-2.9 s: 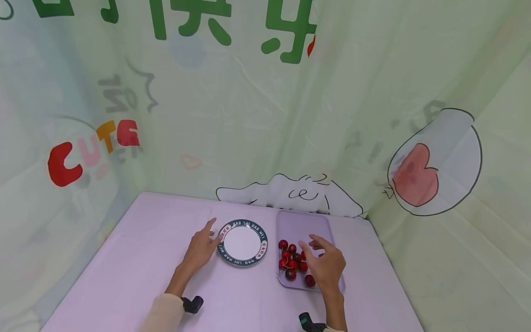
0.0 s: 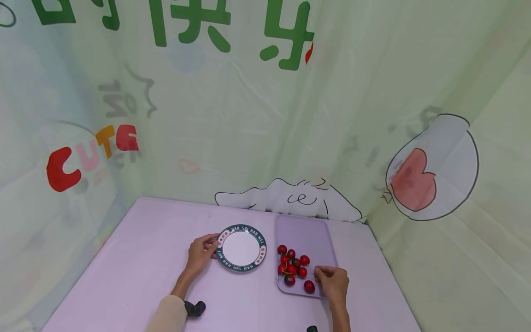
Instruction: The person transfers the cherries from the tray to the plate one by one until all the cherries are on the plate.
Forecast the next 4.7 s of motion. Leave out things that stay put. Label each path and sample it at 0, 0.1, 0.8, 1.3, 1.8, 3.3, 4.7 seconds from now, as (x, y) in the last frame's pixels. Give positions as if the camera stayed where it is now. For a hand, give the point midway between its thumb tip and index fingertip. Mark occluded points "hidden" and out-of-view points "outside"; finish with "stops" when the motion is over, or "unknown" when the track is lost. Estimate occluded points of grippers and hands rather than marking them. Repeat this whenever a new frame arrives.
pair of red cherries: (304, 267) (303, 266) (305, 267) (306, 266) (306, 263) (303, 259) (286, 254)
right hand: (329, 268) (329, 267) (330, 265) (329, 263) (329, 261) (328, 256) (309, 252)

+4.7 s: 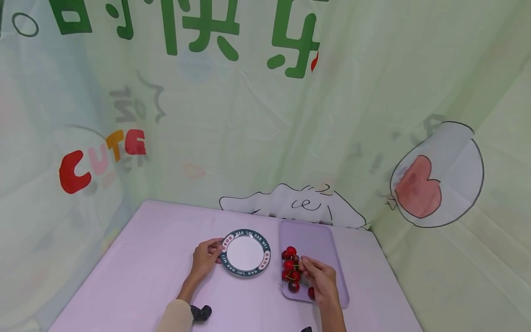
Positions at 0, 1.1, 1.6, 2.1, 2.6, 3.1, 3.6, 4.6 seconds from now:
pair of red cherries: (290, 258) (274, 255) (270, 256) (263, 256) (257, 257) (254, 259) stops
right hand: (313, 257) (298, 254) (293, 254) (286, 254) (281, 255) (277, 255) (275, 256) (272, 260)

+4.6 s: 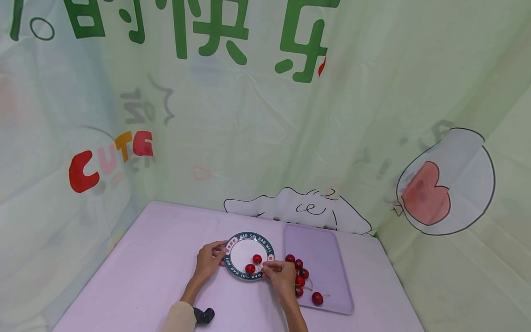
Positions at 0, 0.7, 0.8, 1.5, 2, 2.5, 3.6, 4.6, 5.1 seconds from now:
right hand: (276, 264) (277, 266) (276, 266) (276, 266) (281, 265) (287, 262) (308, 261) (306, 271) (303, 276)

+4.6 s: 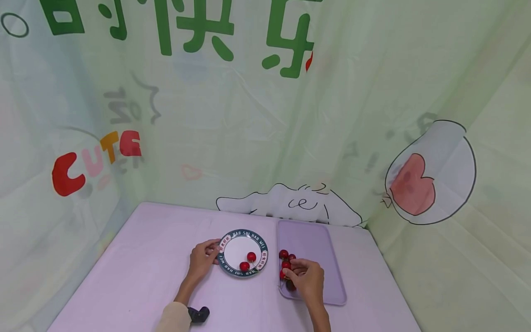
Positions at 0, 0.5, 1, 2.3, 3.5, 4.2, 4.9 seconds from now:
right hand: (299, 266) (296, 271) (293, 275) (309, 265) (319, 268) (319, 266) (316, 264)

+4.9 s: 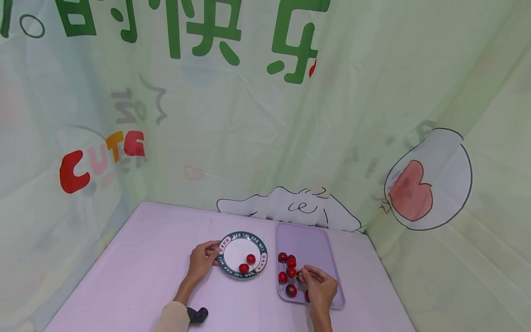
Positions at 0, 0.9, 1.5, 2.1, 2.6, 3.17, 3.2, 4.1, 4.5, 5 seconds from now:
pair of red cherries: (291, 268) (282, 263) (272, 260) (265, 259) (261, 258) (258, 257) (258, 257) (248, 256) (242, 258) (239, 259)
right hand: (316, 266) (306, 263) (298, 260) (290, 258) (286, 256) (283, 255) (283, 255) (272, 254) (268, 254) (263, 254)

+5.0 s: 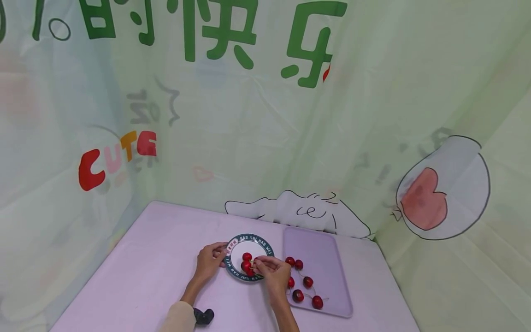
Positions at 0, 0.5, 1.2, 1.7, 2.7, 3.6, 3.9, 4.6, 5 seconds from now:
right hand: (270, 257) (267, 258) (265, 260) (266, 264) (269, 265) (273, 265) (275, 264) (285, 261) (294, 260)

